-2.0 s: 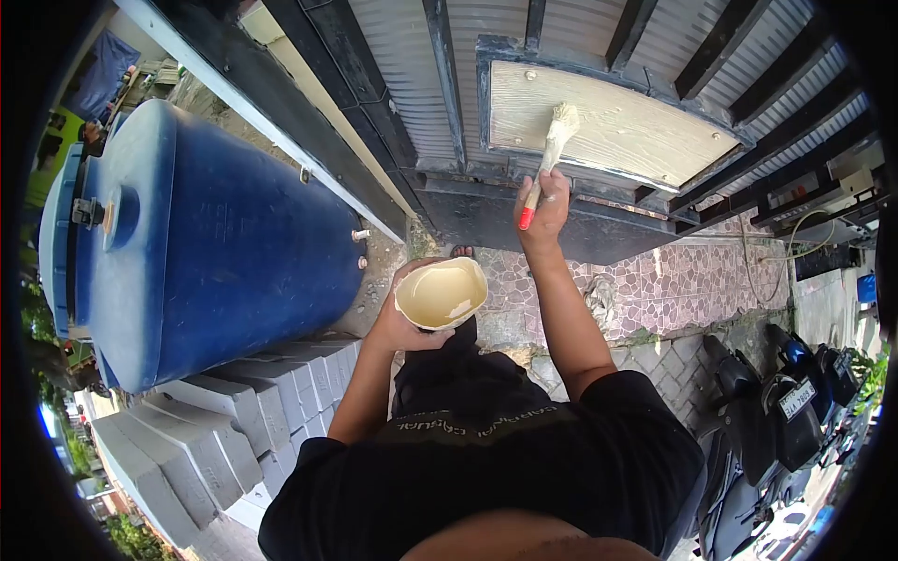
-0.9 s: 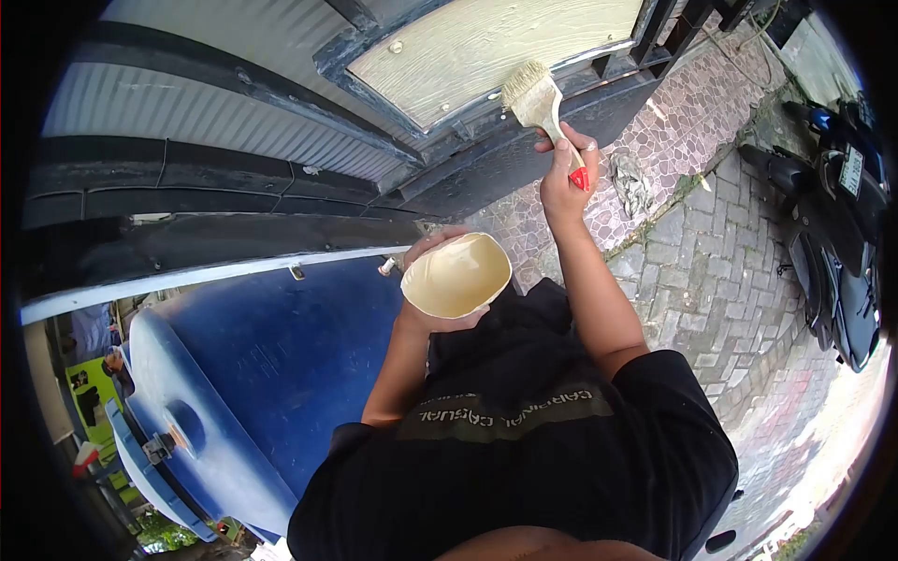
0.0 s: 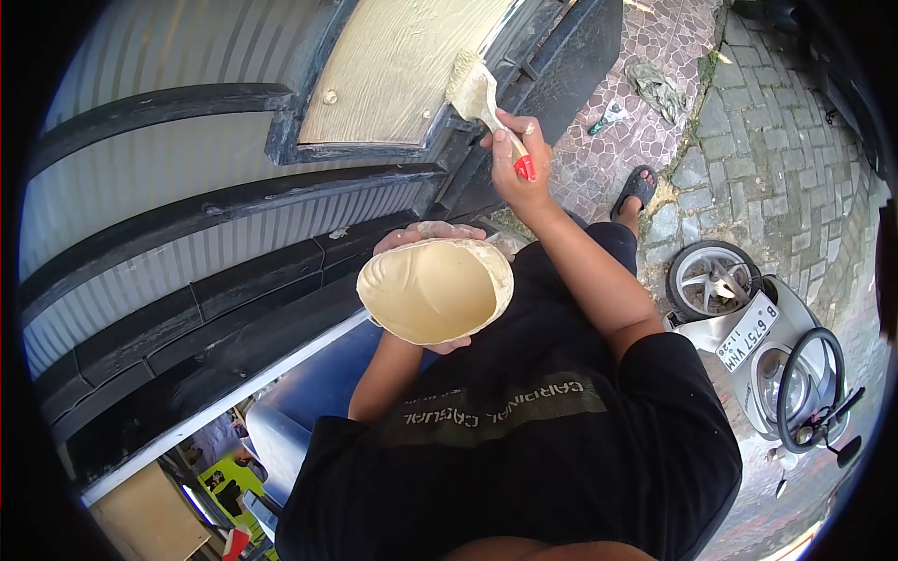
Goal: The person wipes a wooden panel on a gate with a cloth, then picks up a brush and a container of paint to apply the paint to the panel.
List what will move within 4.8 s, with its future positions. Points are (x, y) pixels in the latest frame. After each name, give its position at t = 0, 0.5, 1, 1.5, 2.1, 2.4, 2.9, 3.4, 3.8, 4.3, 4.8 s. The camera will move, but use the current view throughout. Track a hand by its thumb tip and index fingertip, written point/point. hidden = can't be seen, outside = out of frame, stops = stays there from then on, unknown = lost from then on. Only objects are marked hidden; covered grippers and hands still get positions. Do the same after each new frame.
paintbrush with red-tipped handle: (490, 115) (482, 123) (470, 142) (469, 153) (470, 145) (472, 133) (479, 128) (446, 172) (505, 91) (456, 138) (457, 118)
cut plastic container of cream paint: (435, 290) (445, 310) (440, 316) (444, 318) (451, 315) (458, 316) (461, 319) (460, 317) (451, 317) stops
left hand: (468, 352)/(415, 235) (477, 359)/(428, 258) (471, 365)/(422, 265) (473, 364)/(425, 269) (479, 357)/(430, 268) (482, 359)/(439, 268) (485, 357)/(441, 273) (485, 358)/(442, 272) (476, 360)/(431, 277) (479, 356)/(437, 269) (475, 356)/(428, 273)
right hand: (499, 131)/(497, 119) (494, 140)/(492, 127) (487, 157)/(484, 145) (499, 171)/(489, 153) (500, 168)/(489, 154) (497, 154)/(489, 138) (507, 145)/(495, 130) (479, 196)/(469, 182) (524, 115)/(518, 93) (487, 152)/(472, 139) (489, 126)/(473, 114)

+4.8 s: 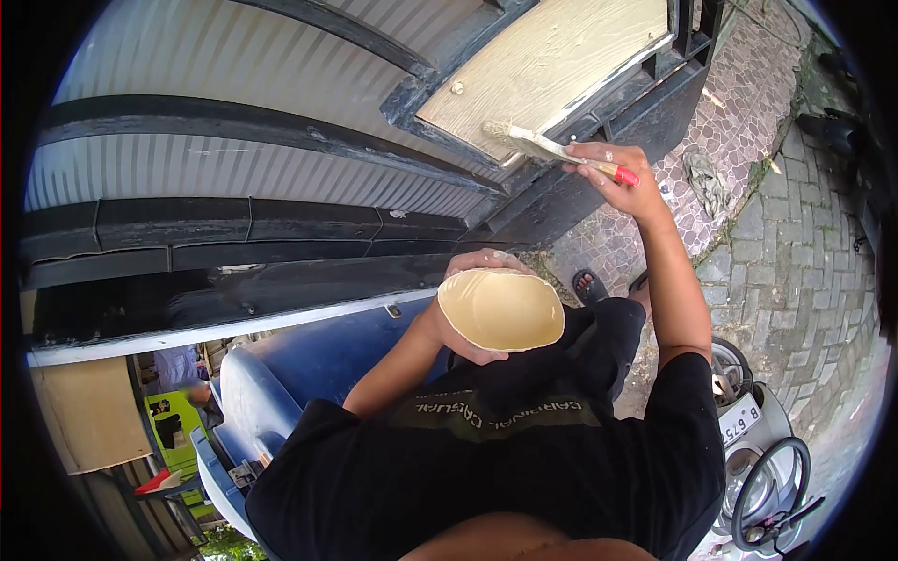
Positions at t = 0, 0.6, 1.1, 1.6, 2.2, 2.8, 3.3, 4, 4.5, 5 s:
paintbrush with red-tipped handle: (553, 150) (548, 150) (558, 128) (562, 111) (516, 126) (534, 115) (515, 166) (541, 176) (537, 170) (564, 155)
cut plastic container of cream paint: (501, 310) (499, 308) (501, 306) (497, 308) (490, 308) (491, 313) (499, 321) (499, 335) (495, 339) (483, 334)
left hand: (506, 358)/(497, 267) (504, 352)/(495, 263) (502, 352)/(489, 259) (499, 353)/(487, 258) (489, 353)/(476, 257) (492, 358)/(474, 266) (498, 366)/(489, 273) (497, 378)/(489, 290) (495, 379)/(483, 295) (486, 377)/(464, 289)
right hand: (576, 165)/(567, 151) (565, 159)/(554, 146) (581, 136)/(568, 124) (590, 123)/(580, 106) (547, 138)/(528, 122) (564, 134)/(553, 115) (535, 197)/(534, 182) (557, 195)/(555, 175) (557, 187)/(552, 170) (584, 172)/(579, 157)

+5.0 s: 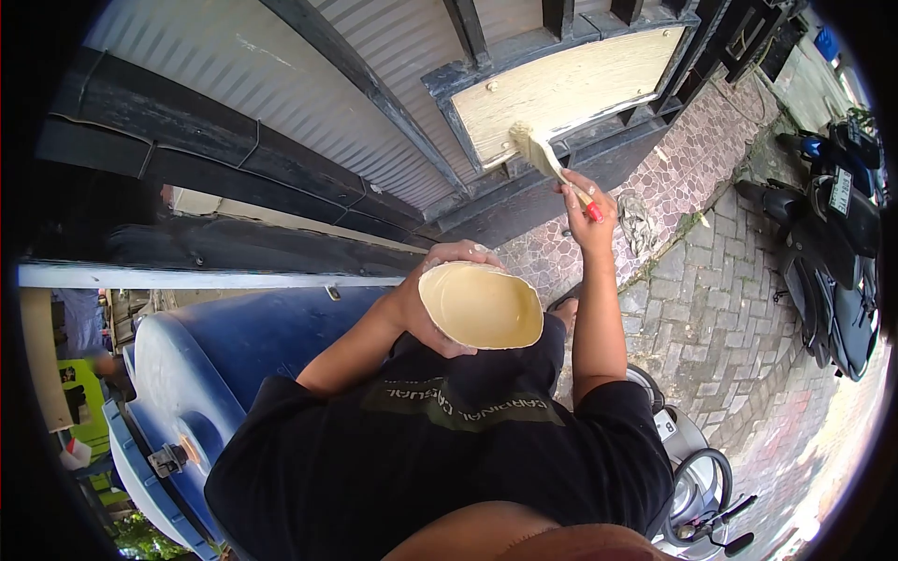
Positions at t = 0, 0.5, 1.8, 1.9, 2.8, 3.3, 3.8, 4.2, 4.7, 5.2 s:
paintbrush with red-tipped handle: (553, 168) (514, 192) (520, 186) (510, 198) (541, 153) (556, 138) (541, 141) (557, 146) (603, 131) (529, 157)
cut plastic container of cream paint: (481, 306) (483, 305) (483, 297) (484, 294) (490, 296) (498, 283) (501, 274) (490, 273) (489, 285) (475, 280)
left hand: (471, 352)/(477, 259) (472, 351)/(483, 255) (473, 346)/(480, 248) (474, 344)/(480, 246) (483, 343)/(496, 248) (489, 332)/(500, 235) (492, 325)/(502, 226) (481, 324)/(487, 224) (481, 335)/(491, 234) (466, 330)/(474, 231)
right hand: (566, 187)/(565, 173) (527, 213)/(528, 197) (527, 206)/(532, 191) (520, 215)/(524, 200) (556, 164)/(550, 152) (574, 144)/(565, 132) (560, 150)/(551, 139) (556, 167)/(562, 156) (618, 144)/(616, 133) (540, 186)/(541, 168)

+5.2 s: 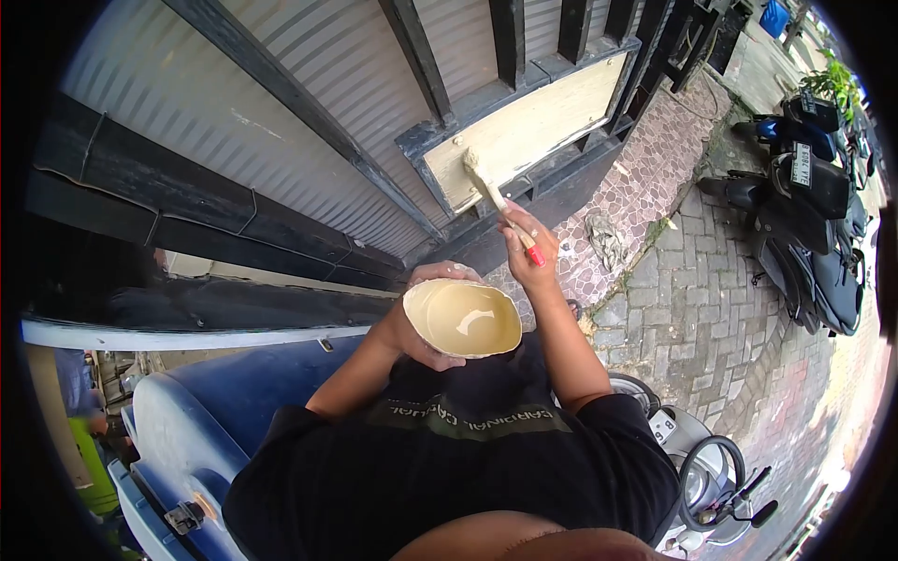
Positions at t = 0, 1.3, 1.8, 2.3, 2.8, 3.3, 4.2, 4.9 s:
paintbrush with red-tipped handle: (497, 201) (497, 196) (506, 171) (508, 168) (490, 184) (510, 181) (524, 171) (514, 200)
cut plastic container of cream paint: (463, 318) (430, 336) (424, 340) (433, 342) (421, 338) (430, 333) (451, 319) (466, 312)
left hand: (461, 363)/(458, 276) (443, 380)/(424, 295) (439, 389)/(417, 299) (449, 394)/(432, 299) (436, 389)/(414, 294) (440, 387)/(425, 291) (460, 371)/(453, 276) (475, 366)/(463, 266)
right hand: (509, 226)/(508, 209) (516, 212)/(513, 196) (527, 174)/(516, 163) (523, 165)/(519, 161) (482, 212)/(493, 199) (501, 220)/(511, 203) (542, 203)/(531, 188) (525, 219)/(524, 210)

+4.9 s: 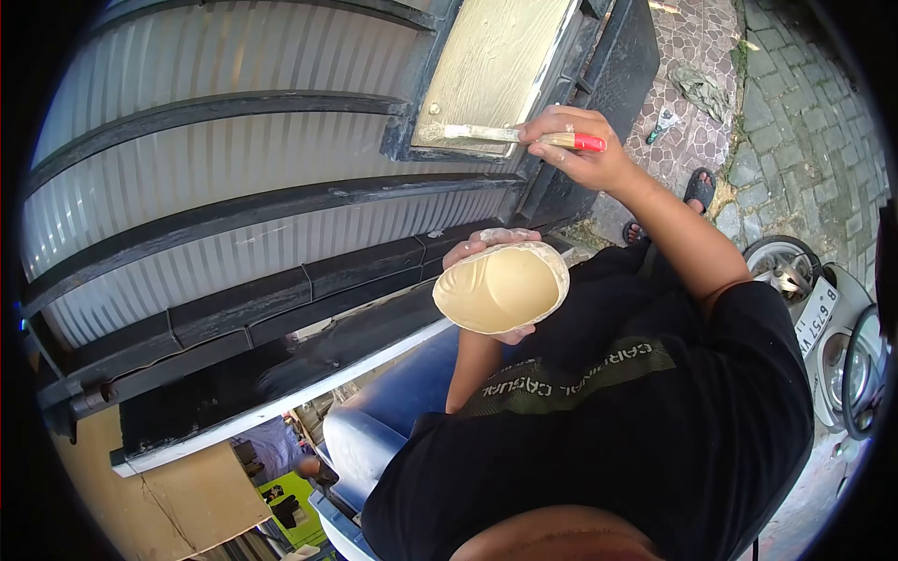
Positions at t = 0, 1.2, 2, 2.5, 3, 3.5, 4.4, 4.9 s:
paintbrush with red-tipped handle: (508, 136) (487, 94) (512, 95) (517, 97) (491, 139) (565, 22) (573, 27) (527, 170)
cut plastic container of cream paint: (501, 288) (503, 299) (508, 294) (515, 294) (506, 293) (490, 302) (489, 312) (500, 302)
left hand: (537, 335)/(474, 245) (538, 339)/(474, 260) (540, 334)/(477, 258) (545, 336)/(486, 256) (535, 332)/(474, 255) (526, 336)/(462, 265) (519, 347)/(457, 281) (525, 340)/(473, 267)
right hand: (533, 148)/(526, 139) (506, 83)/(498, 79) (529, 118)/(528, 106) (544, 105)/(542, 94) (524, 163)/(519, 151) (588, 46)/(585, 34) (593, 43)/(591, 29) (550, 187)/(544, 176)

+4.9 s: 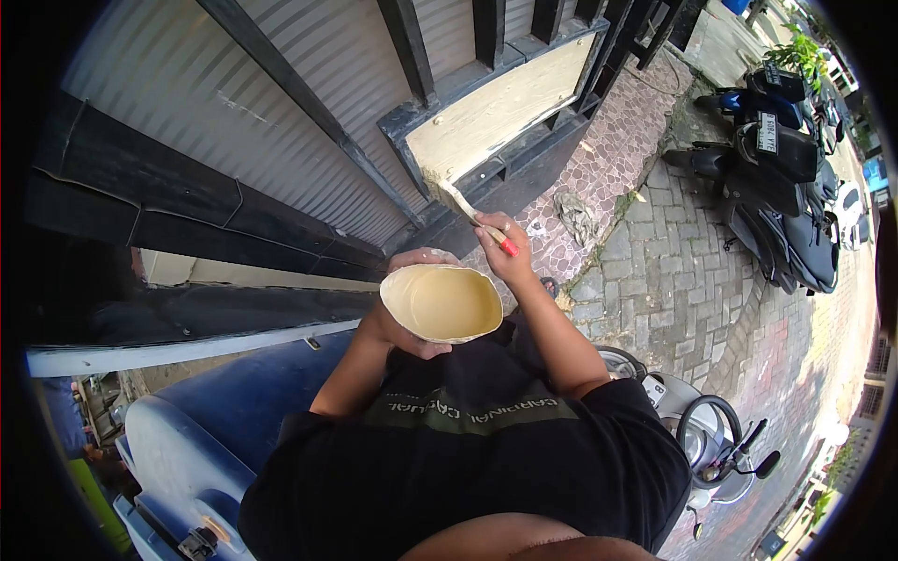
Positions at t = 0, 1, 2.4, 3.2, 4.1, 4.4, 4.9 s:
paintbrush with red-tipped handle: (466, 210) (607, 273) (632, 229) (608, 244) (571, 244) (554, 249) (558, 259)
cut plastic container of cream paint: (441, 303) (498, 291) (608, 255) (597, 257) (563, 251) (545, 253) (549, 264)
left hand: (448, 348)/(432, 261) (487, 333)/(490, 255) (619, 275)/(596, 242) (604, 271)/(589, 245) (578, 321)/(554, 307) (565, 326)/(543, 314) (555, 323)/(534, 312)
right hand: (477, 232)/(480, 220) (624, 275)/(619, 273) (624, 237)/(617, 216) (605, 243)/(610, 242) (571, 242)/(571, 243) (553, 247)/(555, 248) (556, 257)/(558, 258)

